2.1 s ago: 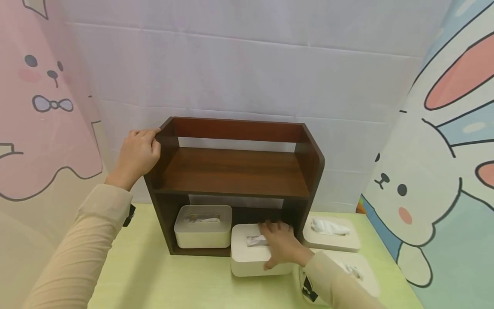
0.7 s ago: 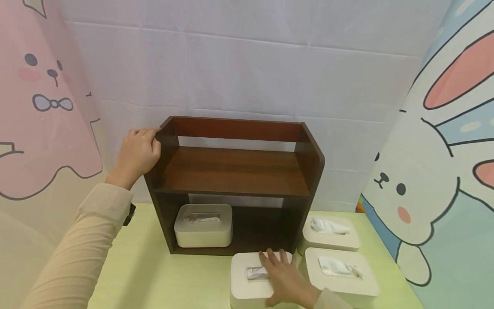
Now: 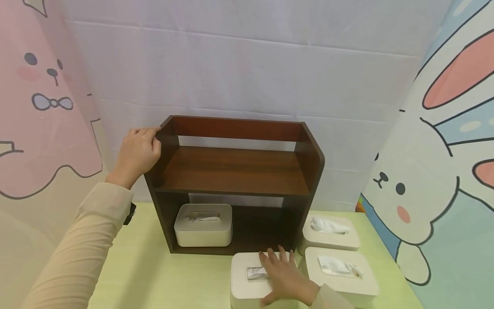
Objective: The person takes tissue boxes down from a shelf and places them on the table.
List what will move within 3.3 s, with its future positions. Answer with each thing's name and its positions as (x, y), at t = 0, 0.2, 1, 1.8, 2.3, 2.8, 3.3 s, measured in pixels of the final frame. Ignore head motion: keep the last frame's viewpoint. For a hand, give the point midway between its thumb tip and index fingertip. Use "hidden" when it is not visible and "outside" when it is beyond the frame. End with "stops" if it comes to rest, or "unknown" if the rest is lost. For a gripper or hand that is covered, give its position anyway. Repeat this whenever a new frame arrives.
right hand: (260, 278) (255, 274) (231, 241) (211, 222) (208, 220) stops

